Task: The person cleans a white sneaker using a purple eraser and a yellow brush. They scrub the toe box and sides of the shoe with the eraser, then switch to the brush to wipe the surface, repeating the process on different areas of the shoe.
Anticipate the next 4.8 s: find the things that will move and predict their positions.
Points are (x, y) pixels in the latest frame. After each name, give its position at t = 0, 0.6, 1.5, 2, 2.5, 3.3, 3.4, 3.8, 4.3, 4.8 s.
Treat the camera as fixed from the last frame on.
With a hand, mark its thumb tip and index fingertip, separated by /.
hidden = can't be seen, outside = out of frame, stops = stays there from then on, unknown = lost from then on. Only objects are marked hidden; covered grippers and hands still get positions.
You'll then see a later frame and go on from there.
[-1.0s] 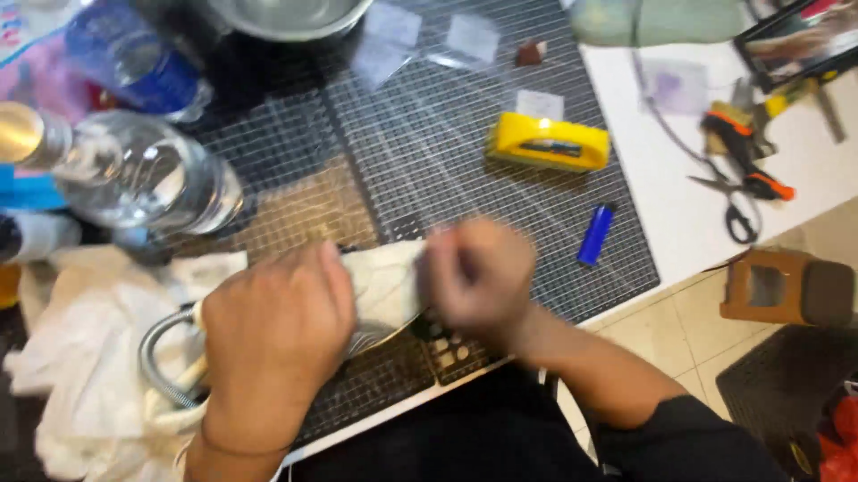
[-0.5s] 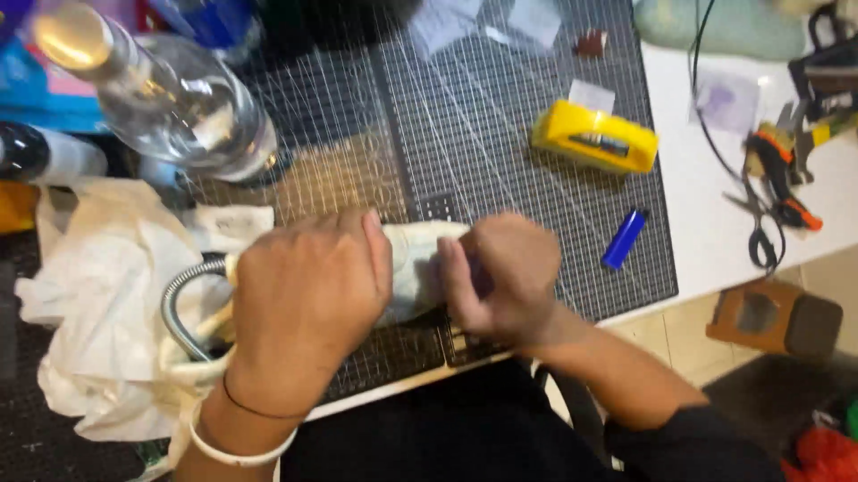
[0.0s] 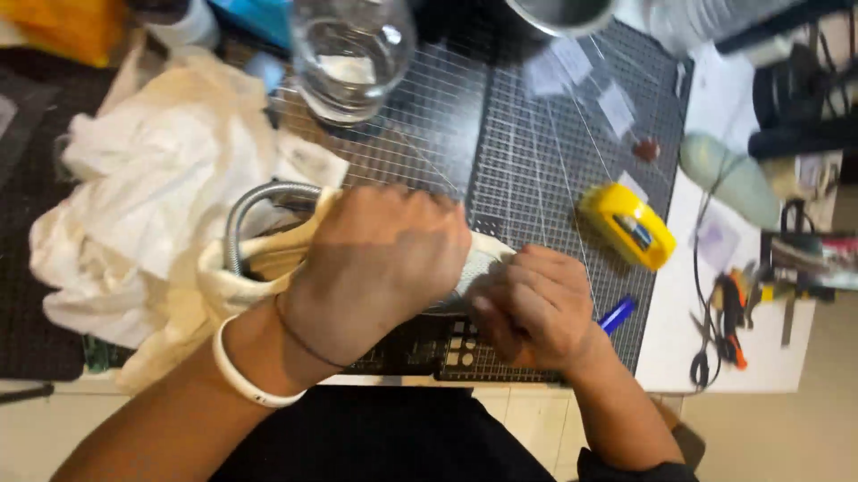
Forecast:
white sneaker: (351, 261) (370, 266) (401, 288) (396, 284) (401, 264) (420, 269) (421, 270) (425, 269) (452, 283) (478, 295)
purple eraser: (505, 285) (512, 284) (541, 276) (574, 293) stops
yellow brush: (626, 225) (626, 225) (626, 225) (613, 217) (571, 270) (537, 305) (543, 312) (570, 244) (549, 251) (532, 295)
left hand: (459, 206)/(430, 249) (461, 207)/(431, 242) (474, 227)/(422, 257) (487, 245)/(436, 248) (477, 217)/(435, 238) (482, 220)/(444, 240) (487, 225)/(445, 247) (477, 218)/(445, 240) (495, 243)/(467, 242) (524, 267)/(495, 238)
right hand: (481, 289)/(488, 299) (548, 262)/(543, 302) (583, 271)/(584, 279) (614, 248)/(636, 210) (586, 306)/(595, 261) (571, 318)/(572, 299) (584, 324)/(563, 309) (600, 279)/(597, 244) (590, 270)/(573, 242) (579, 279)/(568, 258)

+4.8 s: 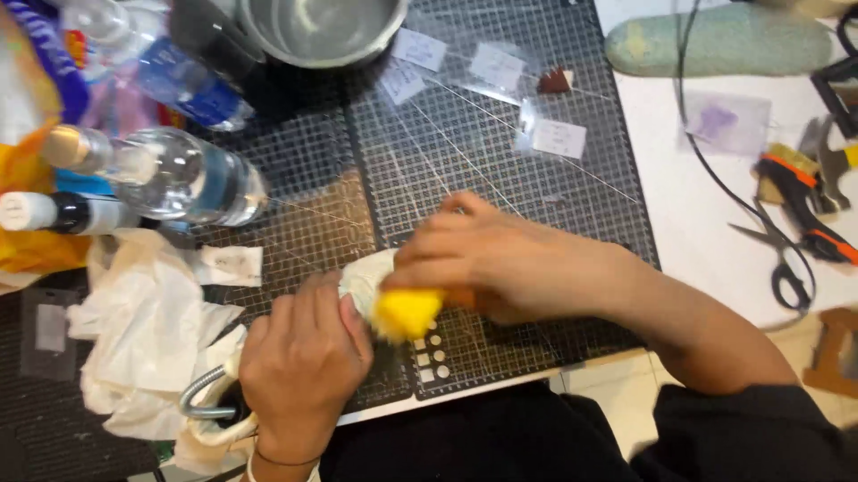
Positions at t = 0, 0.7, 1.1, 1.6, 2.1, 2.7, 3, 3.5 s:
white sneaker: (311, 341) (309, 371) (325, 396) (336, 410) (330, 424) (316, 397) (327, 361) (313, 370)
purple eraser: (503, 278) (503, 278) (503, 278) (503, 278) (503, 278) (500, 273) (481, 248) (423, 341)
yellow brush: (418, 308) (430, 320) (453, 319) (440, 244) (475, 208) (497, 188) stops
left hand: (346, 299)/(335, 277) (403, 375)/(328, 320) (348, 376)/(332, 332) (411, 385)/(338, 359) (410, 431)/(350, 366) (348, 408)/(342, 324) (405, 357)/(358, 288) (352, 325)/(341, 293)
right hand: (452, 276)/(391, 271) (438, 324)/(397, 295) (469, 312)/(422, 312) (439, 285)/(416, 239) (471, 238)/(464, 201) (499, 301)/(485, 259) (464, 277)/(457, 225) (405, 326)/(387, 297)

